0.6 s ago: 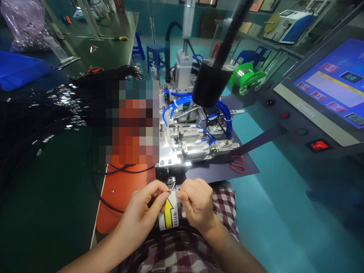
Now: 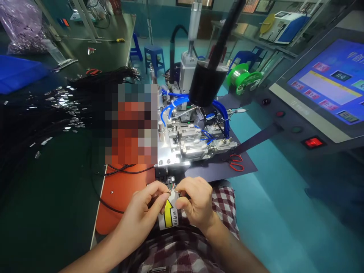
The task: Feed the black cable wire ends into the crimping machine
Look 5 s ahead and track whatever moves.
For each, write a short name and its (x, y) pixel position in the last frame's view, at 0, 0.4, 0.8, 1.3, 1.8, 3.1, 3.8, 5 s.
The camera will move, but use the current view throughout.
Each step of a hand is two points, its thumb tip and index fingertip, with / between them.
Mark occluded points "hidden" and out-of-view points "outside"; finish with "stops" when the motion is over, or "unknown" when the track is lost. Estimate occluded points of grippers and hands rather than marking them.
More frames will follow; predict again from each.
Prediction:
black cable with colored wire ends: (110, 207) (109, 208) (107, 209) (107, 209) (107, 209) (108, 209) (105, 220) (105, 220)
left hand: (169, 194)/(169, 201) (171, 196)/(173, 203) (175, 191)/(168, 198) (176, 192)/(169, 199) (175, 195)/(169, 202) (175, 195)/(169, 201) (172, 190)/(167, 197) (168, 186)/(169, 190)
right hand: (175, 193)/(177, 197) (177, 190)/(176, 200) (187, 184)/(181, 192) (177, 188)/(179, 194) (175, 190)/(177, 198) (177, 192)/(179, 197) (172, 196)/(171, 202) (175, 194)/(175, 192)

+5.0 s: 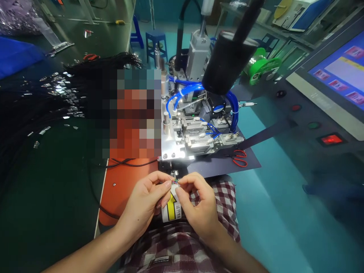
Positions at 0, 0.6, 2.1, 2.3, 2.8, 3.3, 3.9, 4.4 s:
left hand: (173, 180)/(173, 184) (174, 180)/(172, 183) (180, 196)/(177, 198) (179, 191)/(176, 194) (177, 185)/(175, 191) (177, 184)/(175, 189) stops
right hand: (179, 188)/(179, 186) (178, 186)/(178, 187) (185, 187)/(187, 192) (185, 186)/(187, 192) (179, 184)/(183, 188) stops

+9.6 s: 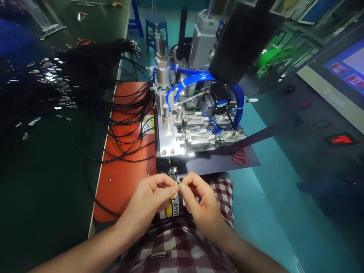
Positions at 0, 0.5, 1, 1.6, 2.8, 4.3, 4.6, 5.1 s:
black cable with colored wire ends: (105, 209) (104, 213) (106, 212) (105, 210) (107, 207) (109, 202) stops

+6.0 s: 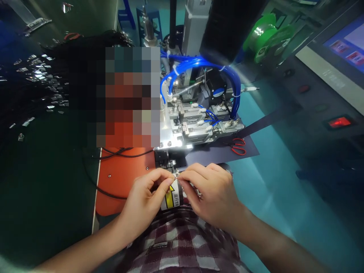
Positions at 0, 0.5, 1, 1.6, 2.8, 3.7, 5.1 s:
black cable with colored wire ends: (107, 193) (108, 190) (107, 191) (107, 186) (108, 193) (110, 193) (107, 192)
left hand: (174, 180)/(176, 185) (174, 180)/(177, 189) (178, 184)/(181, 194) (180, 186)/(175, 196) (183, 190)/(177, 198) (178, 181)/(175, 183) (171, 173)/(172, 177)
right hand: (184, 179)/(181, 184) (185, 177)/(185, 182) (188, 179)/(189, 186) (179, 180)/(180, 184) (179, 186)/(178, 187) (184, 174)/(183, 180) (173, 179)/(174, 186)

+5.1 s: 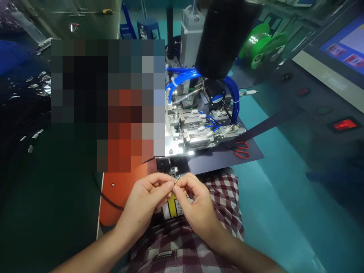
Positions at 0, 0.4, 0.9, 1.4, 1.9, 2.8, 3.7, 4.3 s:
black cable with colored wire ends: (110, 203) (112, 205) (113, 204) (113, 205) (112, 205) (113, 205) (119, 184) (118, 183)
left hand: (174, 181)/(174, 185) (174, 182)/(173, 188) (175, 183)/(174, 187) (178, 188)/(178, 189) (178, 188)/(178, 191) (175, 181)/(174, 188) (166, 178)/(175, 173) (164, 176)/(173, 171)
right hand: (176, 187)/(176, 195) (174, 191)/(176, 199) (183, 181)/(181, 186) (185, 189)/(182, 192) (186, 182)/(185, 189) (179, 184)/(178, 183) (182, 168)/(184, 175) (179, 166)/(182, 172)

